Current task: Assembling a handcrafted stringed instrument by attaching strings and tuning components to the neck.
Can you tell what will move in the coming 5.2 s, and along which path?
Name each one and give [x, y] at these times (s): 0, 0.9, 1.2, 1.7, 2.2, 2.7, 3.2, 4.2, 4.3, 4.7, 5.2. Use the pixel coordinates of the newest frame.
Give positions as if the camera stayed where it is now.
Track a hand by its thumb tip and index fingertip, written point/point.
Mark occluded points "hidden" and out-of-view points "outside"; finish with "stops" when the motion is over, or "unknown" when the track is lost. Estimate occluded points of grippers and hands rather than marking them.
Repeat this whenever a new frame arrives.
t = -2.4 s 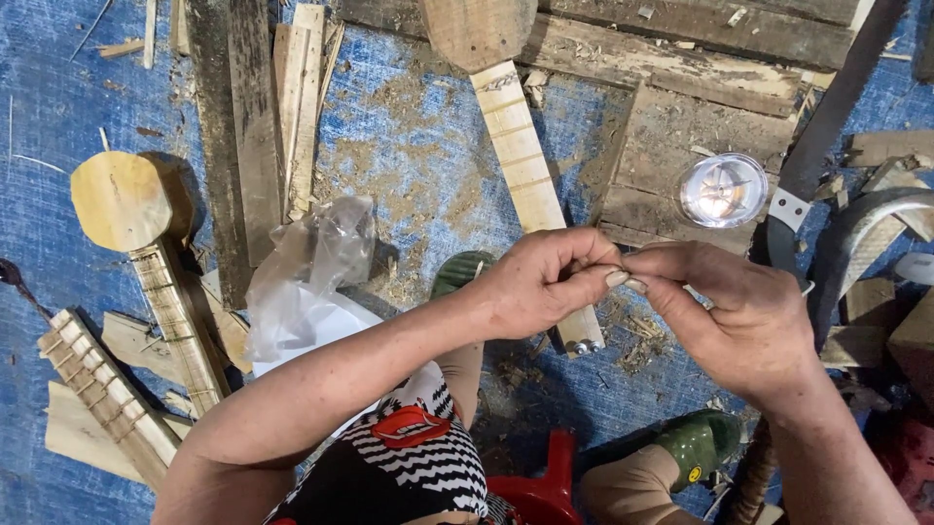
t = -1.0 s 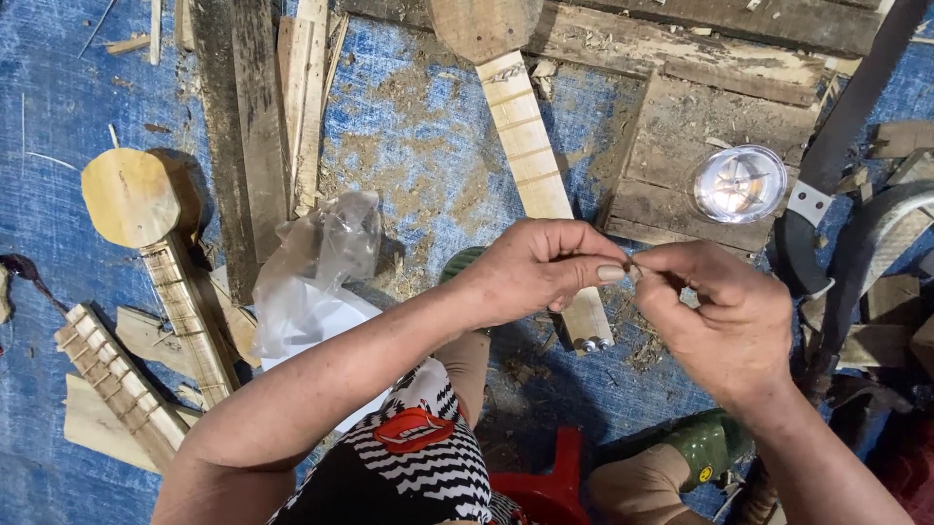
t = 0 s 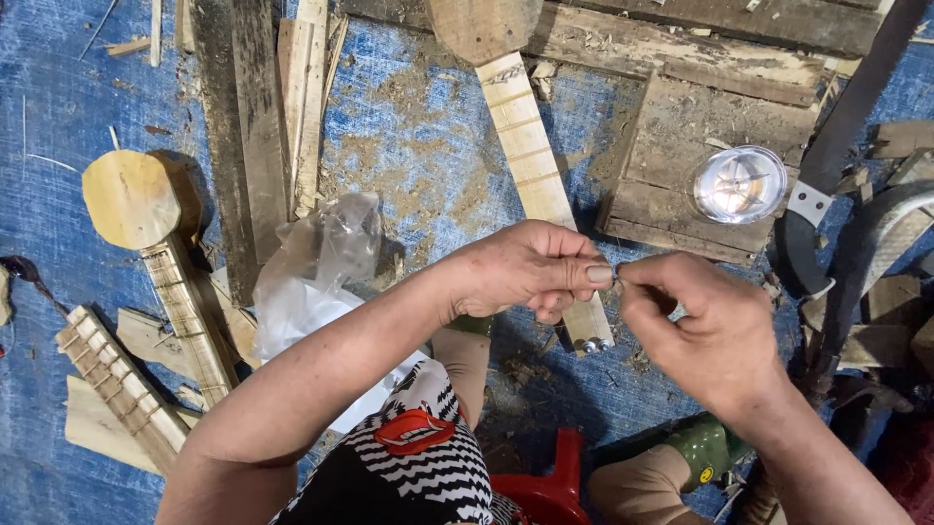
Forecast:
thin clear nylon string: [616, 273] [620, 274] [623, 272] [630, 267] [630, 261] [635, 275] [630, 263] [658, 250] [659, 252] [618, 221] [580, 187]
left hand: [605, 280]/[602, 289] [607, 287]/[610, 281] [603, 279]/[612, 272] [615, 280]/[625, 266] [611, 251]/[623, 269] [621, 288]/[626, 281] [614, 263]/[626, 261] [582, 260]/[582, 269] [580, 275]/[588, 274] [596, 224]/[598, 232] [553, 193]/[564, 198]
right hand: [635, 287]/[622, 281] [636, 285]/[628, 276] [636, 281]/[629, 275] [660, 272]/[643, 268] [662, 271]/[649, 272] [647, 266]/[649, 261] [644, 273]/[640, 264] [723, 252]/[740, 227] [729, 248]/[739, 225] [727, 195]/[698, 167] [600, 214]/[587, 206]

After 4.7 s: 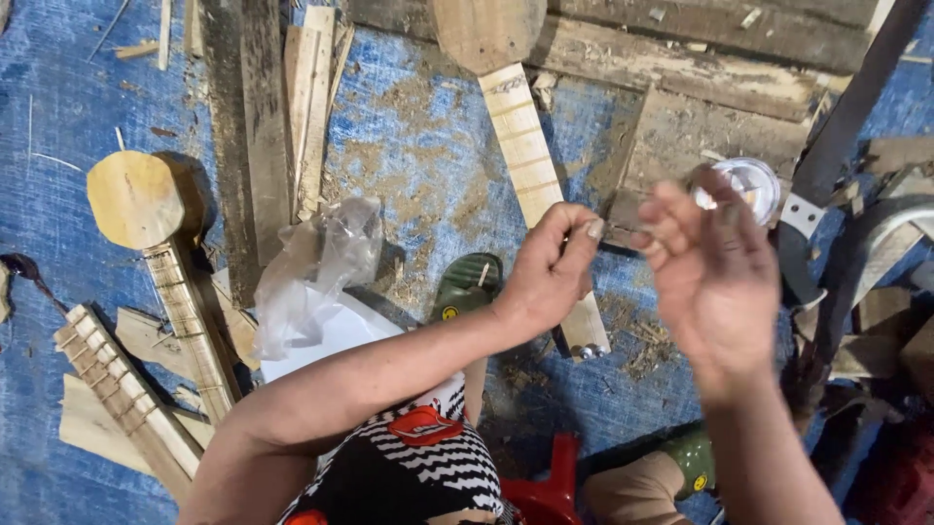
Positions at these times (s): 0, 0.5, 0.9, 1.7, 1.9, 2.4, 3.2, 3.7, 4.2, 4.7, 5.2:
thin clear nylon string: [616, 226] [580, 193] [544, 173] [530, 144] [526, 146] [525, 149] [545, 213] [542, 175] [546, 185] [571, 234] [616, 348]
left hand: [595, 229]/[596, 237] [553, 199]/[564, 204] [535, 178]/[548, 186] [522, 165]/[524, 165] [520, 166]/[520, 165] [521, 166]/[520, 168] [535, 212]/[533, 210] [486, 136]/[505, 90] [490, 147]/[512, 96] [507, 160]/[520, 119] [611, 331]/[636, 329]
right hand: [722, 202]/[694, 175] [598, 220]/[587, 212] [554, 165]/[550, 168] [522, 115]/[522, 122] [521, 114]/[519, 122] [526, 115]/[525, 122] [561, 208]/[559, 209] [568, 240]/[565, 239] [573, 251]/[572, 248] [612, 327]/[612, 317] [622, 359]/[620, 351]

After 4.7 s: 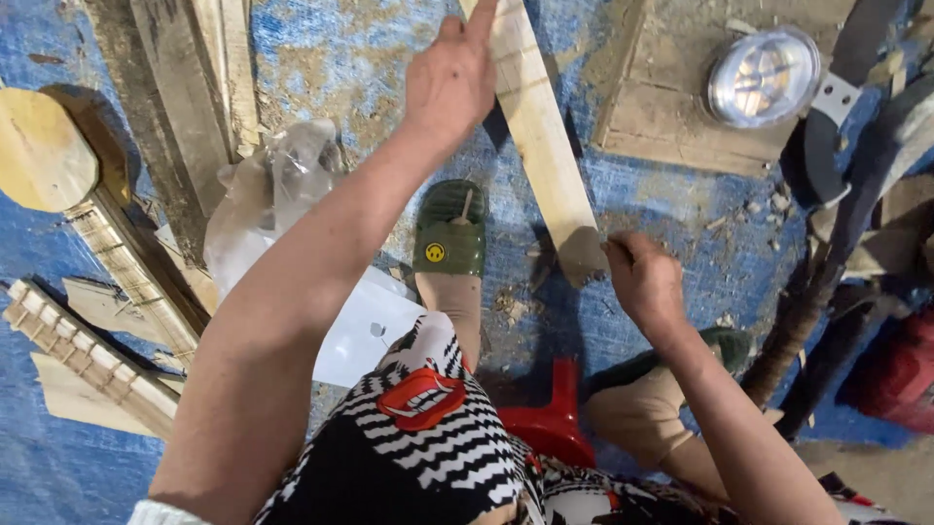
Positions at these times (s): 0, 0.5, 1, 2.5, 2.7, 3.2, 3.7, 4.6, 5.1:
sickle with wrapped handle: [826, 255] [826, 255] [826, 255] [826, 255] [826, 255] [823, 239] [807, 278] [725, 295] [729, 300]
thin clear nylon string: [562, 146] [615, 271] [618, 281] [658, 229] [669, 203] [664, 172] [671, 165] [695, 167] [697, 176]
left hand: [478, 55]/outside [612, 258]/[640, 252] [614, 284]/[623, 277] [651, 230]/[652, 226] [646, 212]/[649, 212] [650, 184]/[654, 174] [654, 168]/[666, 161] [686, 167]/[693, 157] [687, 181]/[694, 175]
right hand: [611, 249]/[610, 238] [621, 282]/[619, 274] [616, 289]/[618, 284] [660, 235]/[664, 234] [785, 182]/[805, 160] [845, 175]/[855, 178] [827, 208]/[808, 196] [701, 237]/[715, 170] [704, 232]/[718, 181]

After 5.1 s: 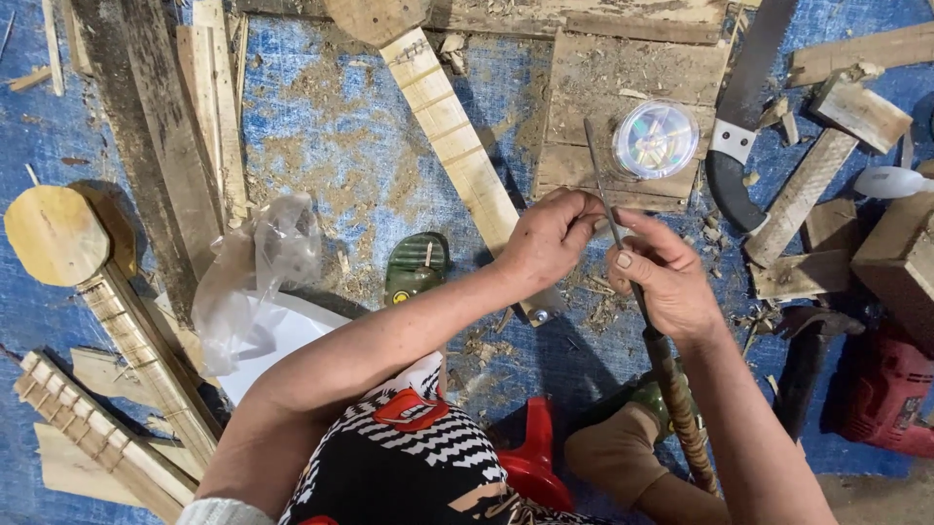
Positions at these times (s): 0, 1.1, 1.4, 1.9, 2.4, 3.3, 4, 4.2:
sickle with wrapped handle: [645, 316] [681, 291] [761, 264] [749, 268] [748, 282] stops
thin clear nylon string: [604, 213] [625, 263] [609, 320] [593, 343] [558, 321] [554, 311] [558, 321] [560, 318]
left hand: [596, 218]/[602, 212] [614, 255]/[627, 253] [602, 315]/[605, 327] [590, 342]/[592, 343] [575, 352]/[556, 352] [519, 271]/[530, 266] [531, 283]/[530, 281] [537, 278]/[537, 279]
right hand: [616, 259]/[620, 215] [659, 219]/[677, 198] [755, 169]/[787, 160] [762, 211]/[780, 209] [534, 292]/[531, 274] [565, 312]/[566, 309] [562, 325]/[562, 326] [567, 321]/[569, 320]

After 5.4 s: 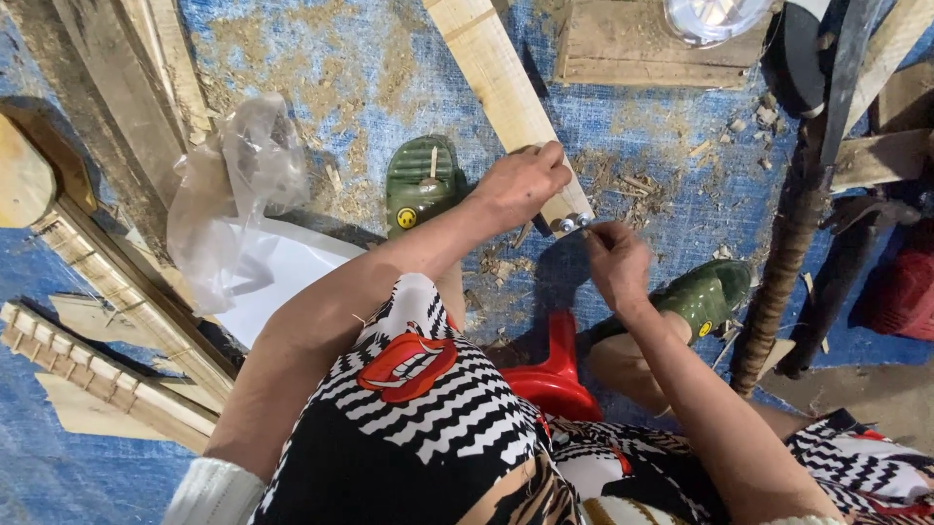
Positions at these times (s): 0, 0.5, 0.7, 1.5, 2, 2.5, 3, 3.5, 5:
thin clear nylon string: [584, 227] [580, 229] [578, 229] [589, 200] [595, 219] [591, 224] [584, 224] [581, 221] [583, 201]
right hand: [586, 232]/[587, 228] [582, 241]/[580, 238] [575, 241]/[576, 242] [603, 202]/[603, 201] [607, 225]/[605, 226] [597, 234]/[597, 234] [582, 236]/[583, 233] [580, 234]/[580, 234] [591, 206]/[588, 211]

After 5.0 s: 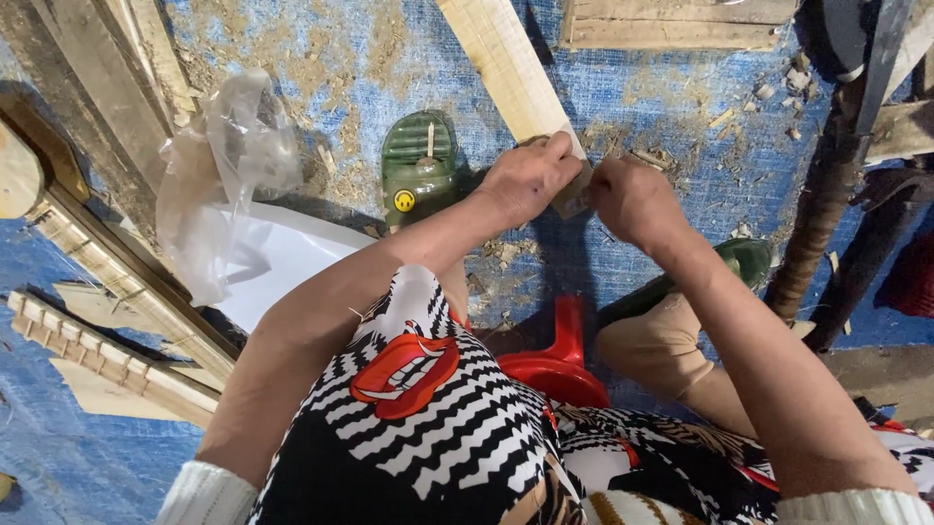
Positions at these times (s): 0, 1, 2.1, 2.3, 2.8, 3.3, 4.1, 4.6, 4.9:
thin clear nylon string: [588, 181] [618, 195] hidden hidden hidden hidden hidden hidden hidden
left hand: [578, 176]/[560, 179] [574, 174]/[577, 175] [477, 164]/[484, 153] [476, 163]/[481, 150] [466, 167]/[469, 148] [453, 165]/[458, 148] [446, 164]/[450, 147] stops
right hand: [597, 185]/[594, 190] [636, 195]/[633, 191] [479, 132]/[492, 60] [479, 131]/[496, 57] outside outside outside outside outside

